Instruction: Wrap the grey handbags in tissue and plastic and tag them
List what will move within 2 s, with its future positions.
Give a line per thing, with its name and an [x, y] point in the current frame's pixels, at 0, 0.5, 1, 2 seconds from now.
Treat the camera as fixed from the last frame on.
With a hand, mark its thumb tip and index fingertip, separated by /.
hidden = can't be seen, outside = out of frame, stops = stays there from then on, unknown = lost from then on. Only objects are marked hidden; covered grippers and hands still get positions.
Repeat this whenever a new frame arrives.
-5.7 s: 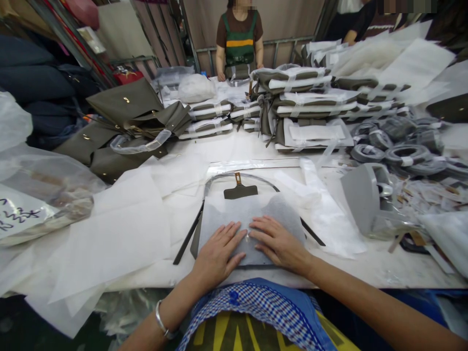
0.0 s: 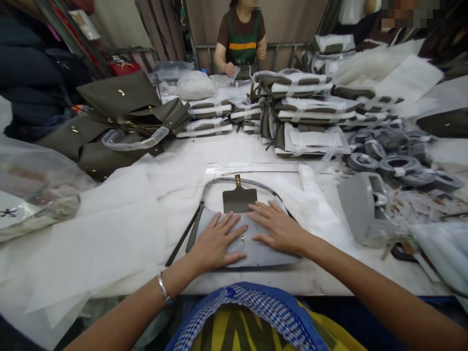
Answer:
left hand: [244, 258]/[247, 227] [244, 268]/[247, 231] stops
right hand: [252, 236]/[246, 213] [254, 245]/[245, 220] [239, 189]/[237, 174] [247, 243]/[239, 238]

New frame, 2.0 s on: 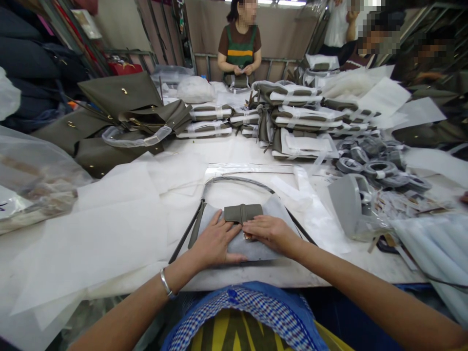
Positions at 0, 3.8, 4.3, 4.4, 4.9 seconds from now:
grey handbag: [245, 232] [243, 222] stops

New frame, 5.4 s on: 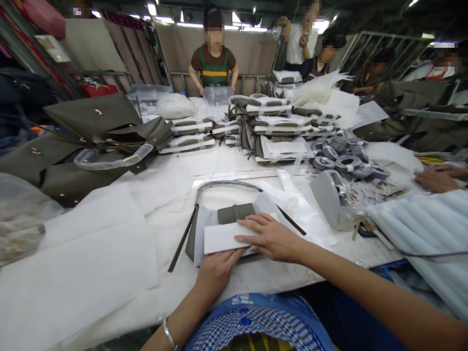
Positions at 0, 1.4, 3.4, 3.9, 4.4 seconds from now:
white foam pad: [230, 237] [267, 233] [267, 233] [267, 233] [256, 232]
white foam pad: hidden hidden hidden outside [258, 252]
left hand: [232, 257]/[246, 246] [246, 252]/[252, 233] unknown
right hand: [252, 249]/[237, 239] [302, 226]/[295, 228] outside outside [282, 251]/[274, 244]

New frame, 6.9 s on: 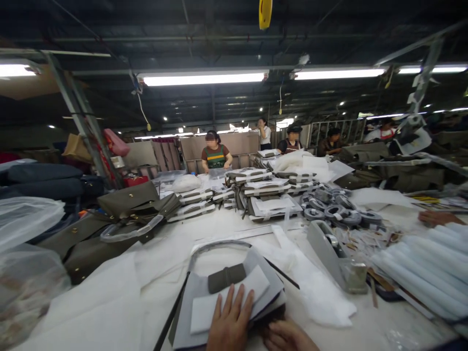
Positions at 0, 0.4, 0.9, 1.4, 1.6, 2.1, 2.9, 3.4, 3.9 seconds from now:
grey handbag: [228, 297] [225, 306] [212, 283] [208, 283] [207, 286] [211, 285] stops
white tissue sheet: [227, 297] [217, 305] [200, 277] [199, 279] [198, 282] [203, 283] [200, 280] stops
white foam pad: [230, 300] [224, 296] [207, 277] stops
white foam pad: [234, 330] [222, 347] [179, 337] [175, 339] stops
clear plastic strip: hidden hidden [295, 256] [285, 278] [320, 294] [318, 304] [301, 350] outside outside
left hand: [238, 312]/[252, 293] [236, 315]/[244, 287] [215, 295]/[215, 266] [214, 294]/[214, 266] [216, 293]/[218, 267] [211, 299]/[218, 268] [214, 296]/[219, 267] stops

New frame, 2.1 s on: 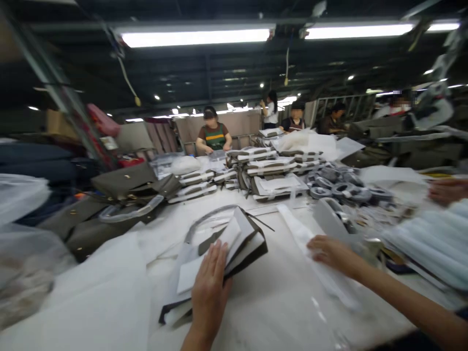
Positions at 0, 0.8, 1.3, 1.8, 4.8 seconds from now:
grey handbag: [216, 261] [216, 259] [215, 260] [216, 258] [228, 265]
white tissue sheet: [206, 258] [205, 256] [206, 256] [207, 254] [226, 265]
white foam pad: [210, 254] [210, 255] [210, 255] [210, 252] [231, 268]
white foam pad: [184, 309] [185, 307] [184, 308] [185, 307] [208, 303]
clear plastic strip: [322, 273] [310, 317] [300, 334] [282, 325] [247, 234]
left hand: [216, 273]/[223, 245] [219, 270]/[223, 243] [221, 270]/[223, 242] [221, 270]/[225, 243] [252, 283]/[254, 264]
right hand: [311, 253]/[305, 251] [288, 268]/[284, 269] [273, 296]/[271, 264] [253, 277]/[250, 251] [237, 229]/[242, 224]

